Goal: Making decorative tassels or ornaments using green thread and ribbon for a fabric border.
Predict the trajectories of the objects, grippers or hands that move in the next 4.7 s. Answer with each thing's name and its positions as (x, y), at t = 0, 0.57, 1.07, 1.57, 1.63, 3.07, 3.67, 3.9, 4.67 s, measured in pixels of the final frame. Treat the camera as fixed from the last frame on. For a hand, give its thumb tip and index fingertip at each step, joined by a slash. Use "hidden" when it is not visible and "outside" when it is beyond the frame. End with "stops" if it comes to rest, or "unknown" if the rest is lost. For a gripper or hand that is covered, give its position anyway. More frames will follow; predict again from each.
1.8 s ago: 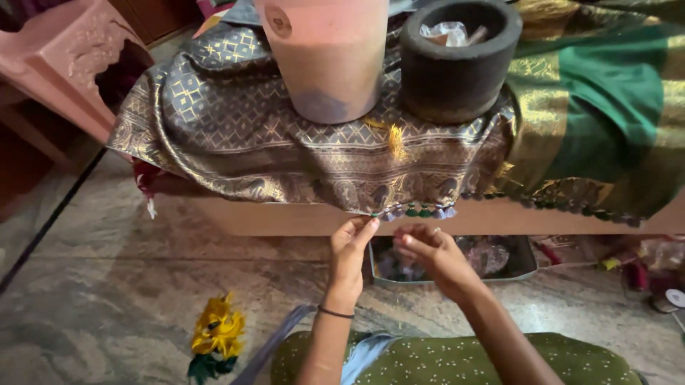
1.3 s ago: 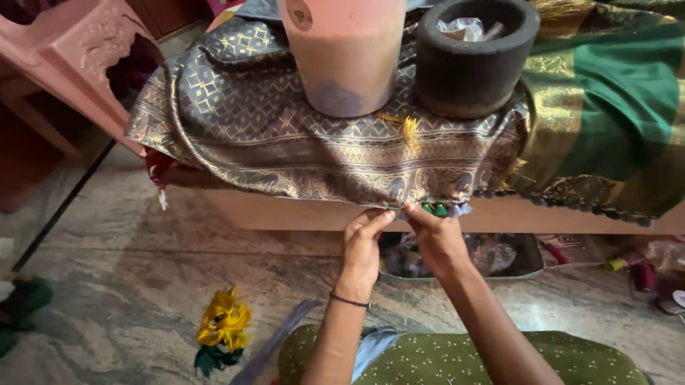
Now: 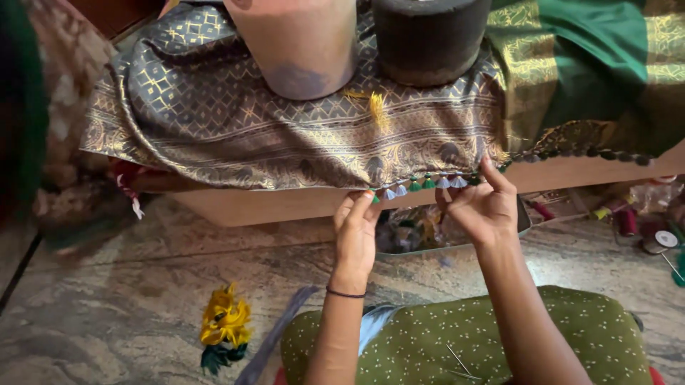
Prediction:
left hand: (366, 195)/(370, 192) (382, 194)/(383, 191) (386, 194)/(385, 191) (391, 198)/(396, 198) (396, 198)/(401, 201) (366, 194)/(383, 186) (352, 198)/(371, 186) (376, 192)/(378, 189) (414, 187)/(419, 191)
right hand: (487, 158)/(477, 153) (480, 160)/(474, 161) (400, 194)/(411, 179) (505, 177)/(498, 170) (532, 166)/(518, 163) (631, 136)/(617, 124) (483, 173)/(458, 176) (454, 168)/(444, 169) (457, 204)/(457, 200)

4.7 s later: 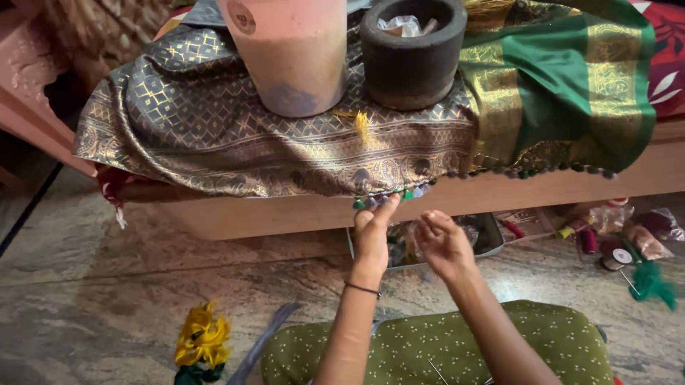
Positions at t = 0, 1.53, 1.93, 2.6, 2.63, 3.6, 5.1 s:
grey and green saree with tassels: (366, 148) (363, 148) (359, 141) (342, 138) (341, 139) hidden (604, 145)
small dark comb: hidden hidden outside (454, 371) stops
left hand: (392, 197)/(397, 201) (398, 192)/(392, 200) (355, 194)/(380, 172) (384, 183)/(390, 183) (380, 182)/(388, 181) (258, 299)/(272, 291) unknown

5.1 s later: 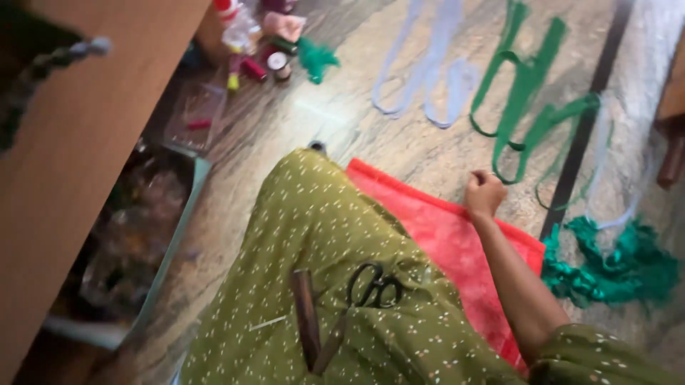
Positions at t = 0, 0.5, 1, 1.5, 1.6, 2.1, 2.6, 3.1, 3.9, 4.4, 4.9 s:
long green thread bundle: (541, 126) (532, 120) (529, 125) (351, 166) (333, 158) (150, 307) outside outside outside outside outside
steel needle: (269, 323) (269, 323) (269, 323) (269, 323) (269, 323) (269, 323) (269, 323) (269, 323) (269, 323) (269, 323) (222, 343)
right hand: (471, 173)/(472, 170) (487, 170)/(489, 168) (465, 152)/(467, 149) (371, 138)/(371, 131) (357, 113)/(361, 110) (246, 229)/(245, 223) (242, 206)/(250, 207) (151, 382)/(151, 373) outside outside (250, 318)/(252, 313)

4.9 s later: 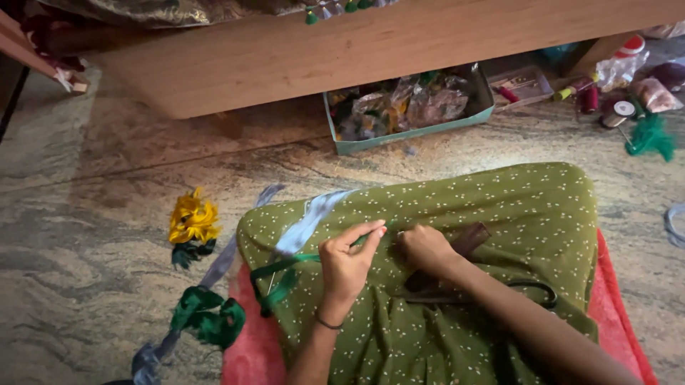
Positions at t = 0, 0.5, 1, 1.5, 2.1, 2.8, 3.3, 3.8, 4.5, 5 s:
long green thread bundle: (300, 259) (300, 254) (301, 255) (295, 256) (303, 254) (314, 255) (318, 258) (307, 263) (300, 263) (301, 263)
steel needle: (413, 224) (403, 205) (404, 244) stops
steel needle: (417, 241) (417, 241) (417, 241) (406, 228) (390, 207) (398, 213) (387, 207) (379, 217) stops
left hand: (380, 230)/(379, 220) (372, 221)/(375, 219) (374, 218)/(377, 216) (366, 222)/(366, 223) (372, 216)/(377, 216) (386, 217)/(388, 213) (377, 208)/(381, 206) (363, 218)/(368, 217) stops
right hand: (413, 251)/(416, 250) (424, 216)/(425, 215) (415, 229)/(411, 226) (394, 238)/(398, 235) (403, 212)/(403, 213) (413, 215)/(419, 220) (404, 210)/(409, 216) (392, 221)/(400, 227) stops

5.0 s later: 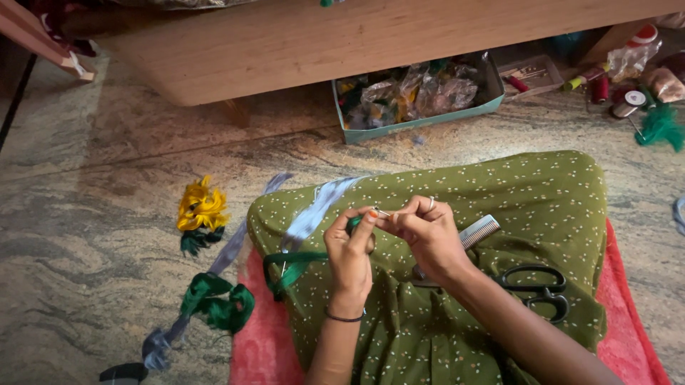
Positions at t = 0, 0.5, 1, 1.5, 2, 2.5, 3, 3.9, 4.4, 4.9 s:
long green thread bundle: (305, 257) (305, 259) (304, 259) (302, 262) (302, 261) (295, 262) (289, 266) (302, 259) (278, 265) (279, 264)
left hand: (370, 215)/(372, 210) (368, 218)/(371, 216) (367, 219)/(372, 216) (369, 219)/(371, 217) (347, 208)/(360, 216) (335, 206)/(362, 199) (340, 202)/(341, 178) (347, 205)/(346, 185) (348, 187)/(353, 173) (361, 183)/(366, 169)
right hand: (398, 216)/(404, 222) (395, 217)/(404, 225) (395, 219)/(404, 228) (384, 227)/(375, 205) (382, 214)/(380, 210) (384, 221)/(376, 208) (398, 207)/(394, 213) (382, 218)/(378, 217) (412, 194)/(408, 189) (381, 214)/(378, 203)

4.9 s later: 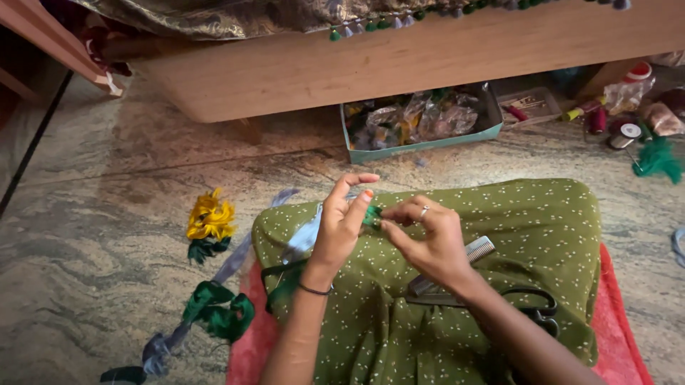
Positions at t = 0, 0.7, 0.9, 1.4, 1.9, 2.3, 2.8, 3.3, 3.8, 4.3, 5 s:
long green thread bundle: (289, 268) (287, 266) (288, 265) (290, 266) (289, 271) (291, 271) (301, 266) (317, 264) (310, 266) (322, 262) (324, 263)
left hand: (370, 194)/(375, 180) (359, 191)/(368, 180) (359, 190)/(368, 181) (361, 191)/(370, 182) (361, 192)/(369, 183) (373, 192)/(381, 181) (404, 247)/(404, 226) (407, 234)/(410, 221) (388, 218)/(390, 216) (398, 216)/(398, 215) (400, 216)/(401, 214)
right hand: (389, 224)/(386, 213) (400, 219)/(399, 214) (384, 226)/(382, 216) (375, 223)/(377, 215) (391, 223)/(390, 215) (377, 241)/(372, 211) (408, 243)/(404, 242) (417, 234)/(413, 234) (423, 214)/(416, 201) (421, 217)/(421, 216) (422, 219)/(425, 220)

